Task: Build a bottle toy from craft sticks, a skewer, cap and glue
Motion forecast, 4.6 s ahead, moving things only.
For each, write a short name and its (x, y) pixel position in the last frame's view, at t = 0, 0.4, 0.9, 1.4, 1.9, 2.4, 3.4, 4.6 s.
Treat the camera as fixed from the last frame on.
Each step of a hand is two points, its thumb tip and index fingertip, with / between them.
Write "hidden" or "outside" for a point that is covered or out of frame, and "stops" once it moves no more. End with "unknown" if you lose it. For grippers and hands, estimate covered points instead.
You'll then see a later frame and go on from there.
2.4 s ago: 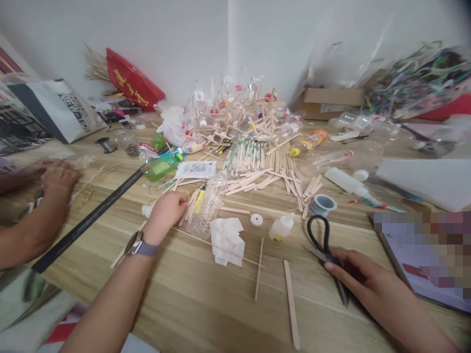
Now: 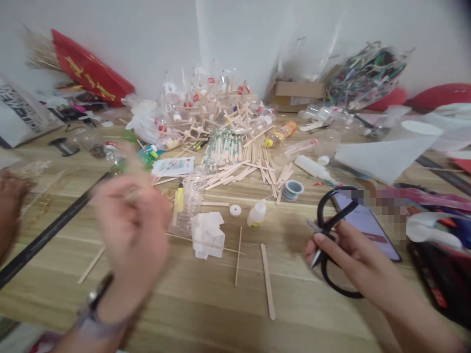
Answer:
black-handled scissors: (329, 236) (300, 259) (298, 268) (306, 268) (313, 284) (321, 278) (296, 276) (302, 275)
craft stick with a hole: hidden (263, 243) (272, 243) (280, 247) (280, 248) (275, 245) (272, 248) (274, 249)
right hand: (310, 233)/(311, 241) (288, 256)/(287, 267) (299, 259)/(284, 257) (287, 262)/(285, 284) (306, 263)/(286, 256) (305, 260)/(292, 258) (309, 269)/(286, 256) (314, 272)/(289, 256)

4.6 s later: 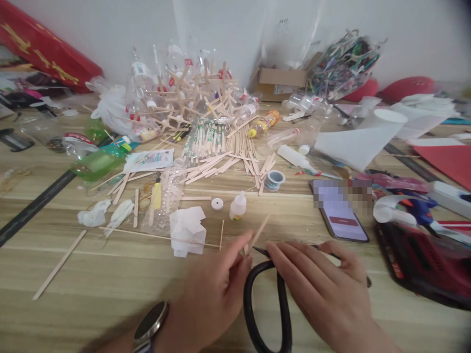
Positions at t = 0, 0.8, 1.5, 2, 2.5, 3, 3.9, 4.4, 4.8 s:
black-handled scissors: (278, 267) (289, 234) (300, 238) stops
craft stick with a hole: (252, 242) (258, 254) (259, 247) (280, 240) (264, 240) (268, 243) (275, 258) (276, 263) (272, 266)
skewer with a craft stick attached: (220, 246) (220, 246) (219, 249) (253, 264) (260, 269) (260, 264) (266, 279) stops
left hand: (251, 259)/(255, 241) (241, 259)/(246, 280) (208, 243)/(209, 249) (243, 268)/(254, 278) (270, 270)/(268, 289) (262, 261)/(261, 285) (271, 273)/(275, 293) (271, 278)/(279, 296) (271, 273)/(282, 297)
right hand: (290, 263)/(266, 249) (293, 217)/(286, 212) (267, 250)/(257, 254) (287, 242)/(278, 257) (273, 252)/(261, 255) (273, 242)/(268, 257) (283, 252)/(288, 280) (285, 257)/(292, 287) (278, 258)/(289, 290)

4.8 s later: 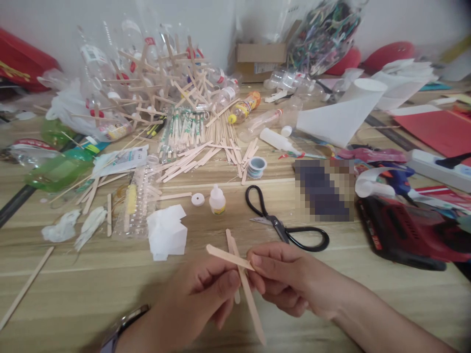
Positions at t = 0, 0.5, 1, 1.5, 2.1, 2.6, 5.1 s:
craft stick with a hole: (244, 263) (242, 269) (243, 279) (242, 271) (235, 264) (238, 270) (232, 266)
skewer with a craft stick attached: (244, 278) (243, 282) (246, 292) (245, 284) (241, 281) (232, 279) (238, 283)
left hand: (243, 271)/(260, 291) (244, 272)/(261, 293) (251, 284)/(265, 321) (249, 277)/(258, 307) (245, 267)/(241, 297) (241, 268)/(243, 301) (235, 269)/(219, 310)
right hand: (248, 255)/(264, 286) (243, 260)/(265, 292) (243, 276)/(268, 306) (247, 267)/(267, 304) (336, 189)/(323, 190) (302, 194)/(297, 201) unknown

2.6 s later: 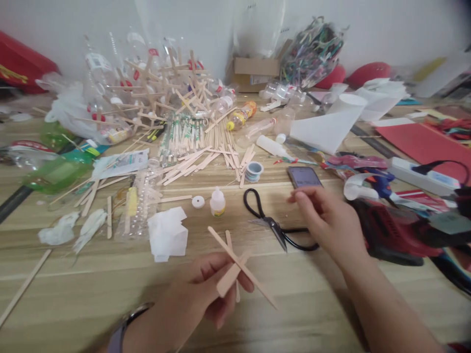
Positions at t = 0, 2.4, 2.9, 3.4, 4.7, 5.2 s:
left hand: (243, 262)/(245, 294) (236, 265)/(222, 304) (234, 260)/(230, 296) (241, 256)/(232, 298) unknown

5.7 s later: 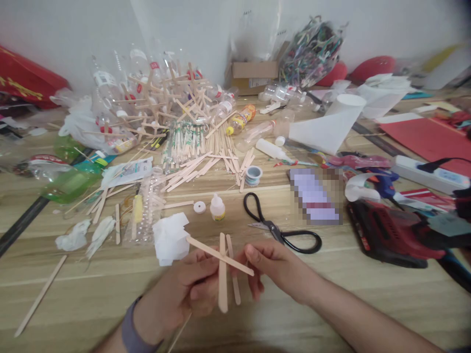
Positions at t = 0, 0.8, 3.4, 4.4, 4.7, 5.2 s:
black-handled scissors: (274, 229) (259, 243) (284, 304) (256, 236) (253, 255) (238, 260)
craft stick with a hole: (222, 257) (207, 245) (187, 235) (191, 239) (201, 250) (203, 252)
skewer with a craft stick attached: (222, 269) (208, 255) (189, 243) (195, 248) (197, 261) (200, 266)
left hand: (227, 256)/(211, 287) (210, 249)/(198, 274) (187, 237)/(178, 261) (194, 240)/(186, 263) (198, 249)/(192, 272) (205, 257)/(195, 278)
right hand: (242, 245)/(237, 279) (272, 258)/(264, 242) (292, 310)/(281, 277) (244, 244)/(243, 234) (244, 258)/(237, 252) (236, 265)/(221, 253)

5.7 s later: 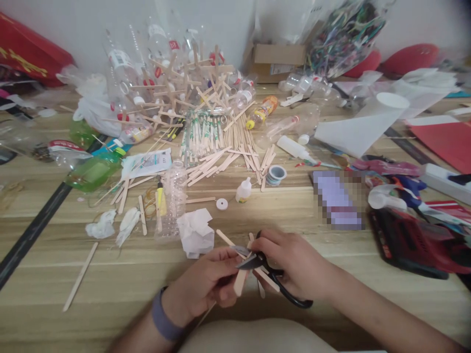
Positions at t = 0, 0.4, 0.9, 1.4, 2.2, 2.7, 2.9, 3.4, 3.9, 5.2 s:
black-handled scissors: (266, 265) (265, 266) (265, 266) (272, 258) (264, 272) (261, 274) (261, 273) (263, 273) (263, 275) (270, 285)
craft stick with a hole: (247, 259) (246, 260) (246, 262) (240, 257) (244, 263) (246, 265) (246, 264) (247, 265) (249, 266) (251, 272)
skewer with a craft stick attached: (242, 274) (241, 275) (242, 276) (238, 271) (231, 262) (235, 266) (235, 266) (237, 266) (238, 268) (232, 253)
left hand: (252, 264)/(241, 278) (253, 266)/(254, 283) (254, 269)/(256, 287) (243, 259)/(238, 278) (244, 255)/(243, 270) (249, 256)/(243, 274) (248, 256)/(243, 272) (250, 257)/(248, 272) (252, 259)/(248, 274) (243, 261)/(239, 283)
right hand: (266, 269)/(251, 256) (251, 270)/(252, 258) (251, 270)/(252, 261) (266, 257)/(261, 248) (259, 285)/(247, 265) (249, 286)/(245, 270) (259, 284)/(246, 269) (264, 287)/(249, 271) (263, 286)/(250, 271) (260, 312)/(265, 281)

